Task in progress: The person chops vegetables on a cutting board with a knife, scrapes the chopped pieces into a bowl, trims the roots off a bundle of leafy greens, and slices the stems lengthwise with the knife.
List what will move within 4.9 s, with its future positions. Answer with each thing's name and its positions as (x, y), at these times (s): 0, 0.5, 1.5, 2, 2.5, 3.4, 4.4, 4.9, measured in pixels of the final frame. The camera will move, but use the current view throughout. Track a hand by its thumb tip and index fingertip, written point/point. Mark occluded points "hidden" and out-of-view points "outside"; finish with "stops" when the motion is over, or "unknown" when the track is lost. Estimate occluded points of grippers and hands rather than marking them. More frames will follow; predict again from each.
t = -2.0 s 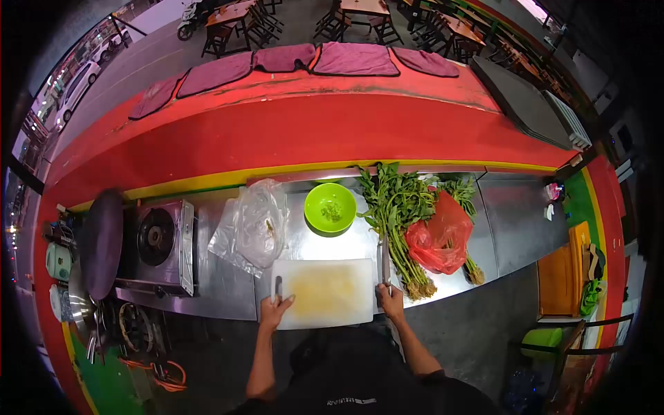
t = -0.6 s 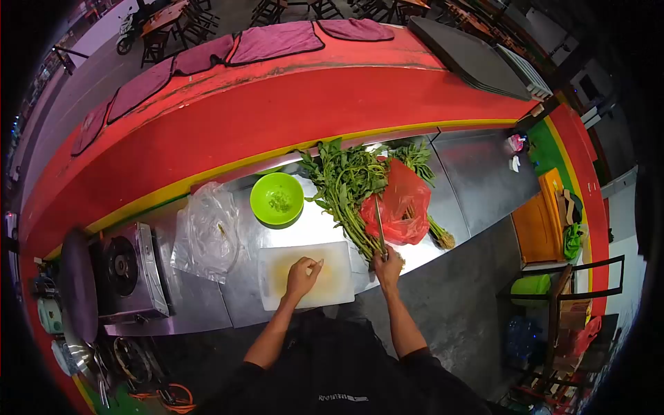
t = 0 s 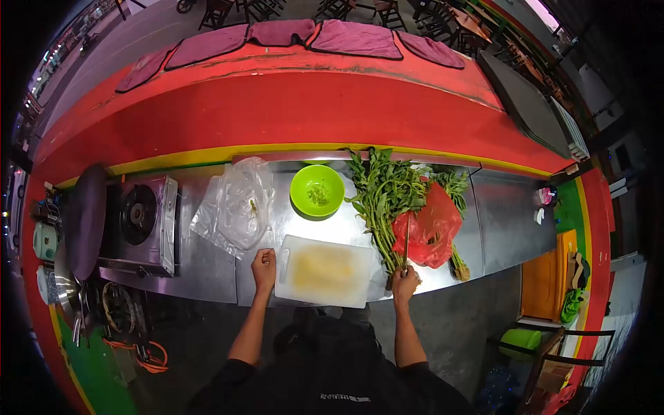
kitchen knife: (406, 247) (408, 253) (378, 249) (354, 271) (348, 289) (341, 287) (365, 287) (362, 284)
single leafy green stalk: hidden hidden (292, 250) (276, 277) (273, 271) (273, 266) (269, 274) (269, 274)
brown root end piece: hidden hidden hidden hidden hidden (355, 274) (365, 271) (288, 227)
left hand: (273, 251)/(272, 252) (362, 261)/(364, 255) (280, 242)/(279, 240) (290, 283)/(272, 277) (331, 286)/(333, 282) (330, 285)/(330, 285) (351, 276)/(348, 273) (284, 235)/(280, 232)
right hand: (400, 268)/(406, 268) (401, 273)/(403, 272) (372, 270)/(374, 272) (356, 292)/(358, 288) (359, 306)/(357, 315) (350, 302)/(350, 312) (374, 306)/(364, 322) (369, 303)/(360, 318)

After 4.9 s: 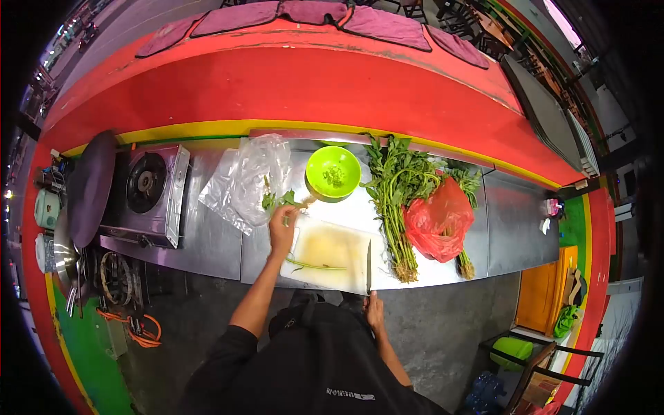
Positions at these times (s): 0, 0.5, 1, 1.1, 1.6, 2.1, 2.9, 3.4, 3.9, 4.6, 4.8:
kitchen knife: (369, 271) (372, 270) (374, 273) (374, 273) (370, 268) (347, 259) (341, 254) (337, 255) (347, 262) (365, 258) (367, 259)
single leafy green stalk: (283, 255) (283, 255) (283, 255) (283, 255) (283, 255) (283, 255) (284, 245) (266, 260) (289, 249) (347, 228) (378, 228)
clear plastic bag: (262, 177) (260, 173) (284, 177) (284, 177) (282, 173) (290, 164) (286, 170) stops
brown root end piece: (303, 203) (266, 173) (302, 181) (301, 182) (300, 176) stops
left hand: (298, 212)/(294, 209) (278, 179)/(269, 176) (312, 200)/(313, 190) (307, 208)/(309, 196) (257, 193)/(239, 191) (264, 167)/(260, 160) (286, 219)/(281, 214) (254, 248)/(243, 246) (336, 275)/(335, 279) (354, 273)/(360, 265) (355, 277)/(359, 265)
right hand: (375, 290)/(365, 306) (378, 288)/(368, 303) (380, 292)/(369, 306) (379, 291)/(369, 307) (376, 290)/(366, 304) (345, 279)/(352, 267) (342, 278)/(347, 275) (343, 278)/(349, 277) (351, 282)/(357, 283) (356, 279)/(356, 281) (358, 277)/(358, 280)

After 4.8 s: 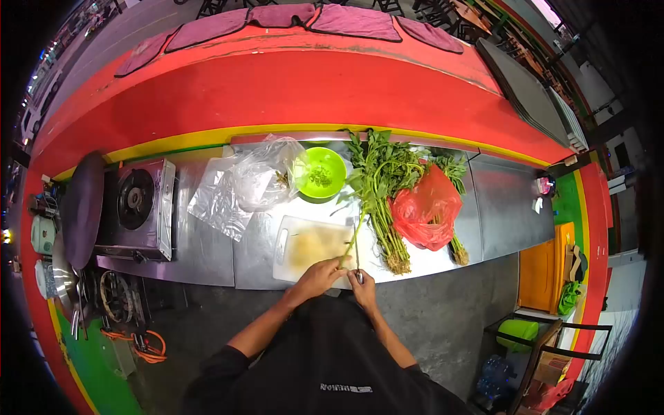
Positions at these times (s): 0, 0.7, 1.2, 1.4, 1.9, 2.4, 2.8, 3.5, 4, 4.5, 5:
kitchen knife: (357, 254) (367, 256) (344, 271) (337, 271) (333, 272) (331, 271) (329, 272) (340, 268) (341, 275) (340, 284) (335, 287)
single leafy green stalk: (360, 221) (337, 209) (327, 201) (326, 201) (326, 200) (328, 200) (327, 202) (327, 207) (330, 215) (330, 221) (329, 224)
left hand: (344, 272)/(347, 260) (328, 270)/(325, 251) (316, 261)/(314, 251) (313, 260)/(312, 253) (314, 260)/(313, 254) (311, 260)/(312, 252) (312, 258)/(313, 253) (308, 265)/(310, 261) (312, 275)/(314, 271) stops
right hand: (349, 273)/(350, 276) (357, 274)/(354, 279) (358, 278)/(342, 294) (353, 278)/(337, 296) (349, 277)/(334, 296) (342, 278)/(331, 297) (339, 279)/(332, 298) (351, 276)/(344, 295) (355, 281)/(346, 300) (353, 291)/(346, 308) (346, 293)/(338, 309)

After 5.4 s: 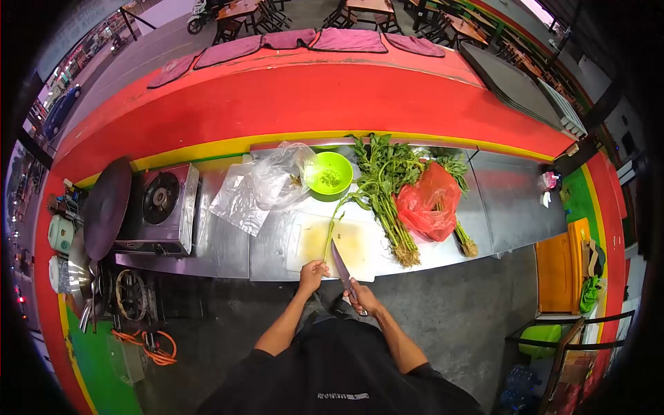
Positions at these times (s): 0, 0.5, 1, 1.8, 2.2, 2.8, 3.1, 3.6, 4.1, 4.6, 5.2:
single leafy green stalk: (336, 211) (335, 211) (331, 212) (332, 217) (333, 216) (330, 221) (337, 223) (332, 224) (328, 224) stops
left hand: (324, 264)/(325, 261) (324, 263)/(325, 262) (323, 267)/(322, 264) (321, 272)/(321, 269) (321, 272)/(322, 270) (315, 282)/(312, 280) (318, 285)/(314, 284) (311, 285)/(308, 283) stops
right hand: (353, 278)/(346, 296) (352, 277)/(346, 296) (352, 279)/(350, 296) (351, 280)/(345, 298) (347, 283)/(347, 299) (361, 281)/(357, 298) (357, 279)/(352, 297) (353, 278)/(348, 296) (347, 277)/(344, 295) (341, 280)/(339, 298) (339, 282)/(342, 299)

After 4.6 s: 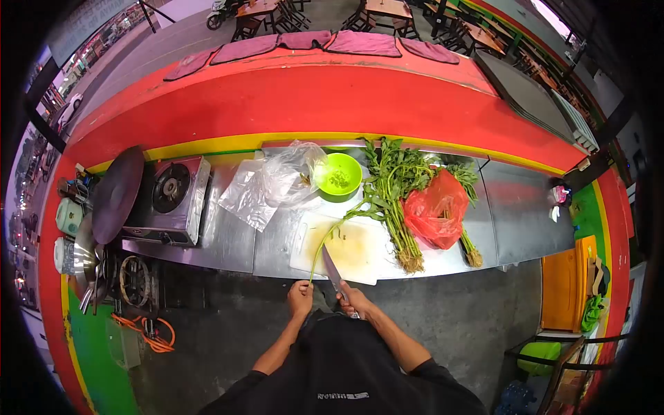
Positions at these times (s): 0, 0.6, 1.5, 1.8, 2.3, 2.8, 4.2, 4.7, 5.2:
left hand: (311, 285)/(308, 284) (311, 286)/(309, 284) (311, 290)/(312, 287) (312, 290)/(312, 288) (311, 288)/(309, 287) (311, 288)/(309, 286) (317, 289)/(316, 286) (318, 264)/(320, 262) (322, 260)/(324, 255)

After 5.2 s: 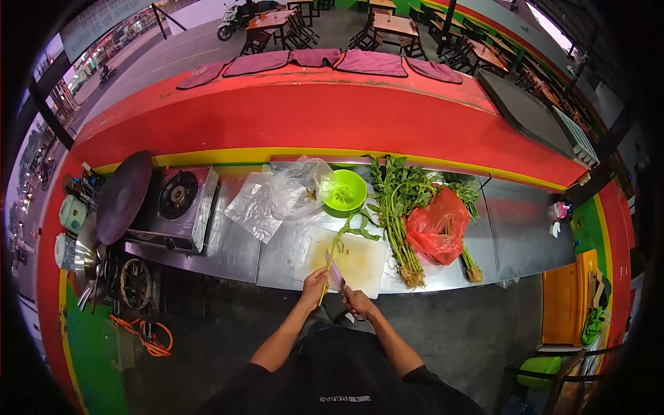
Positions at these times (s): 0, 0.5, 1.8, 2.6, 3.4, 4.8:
kitchen knife: (337, 276) (337, 278) (327, 278) (326, 282) (323, 277) (324, 274)
single leafy green stalk: (339, 234) (344, 240) (335, 241) (332, 240) (331, 238) (324, 235)
left hand: (325, 273)/(327, 268) (330, 279)/(334, 275) (306, 282)/(306, 281) (307, 280)/(306, 278) stops
right hand: (345, 285)/(345, 303) (346, 287)/(346, 304) (334, 286)/(325, 302) (333, 288)/(325, 301) (329, 282)/(321, 297) (322, 288)/(325, 304)

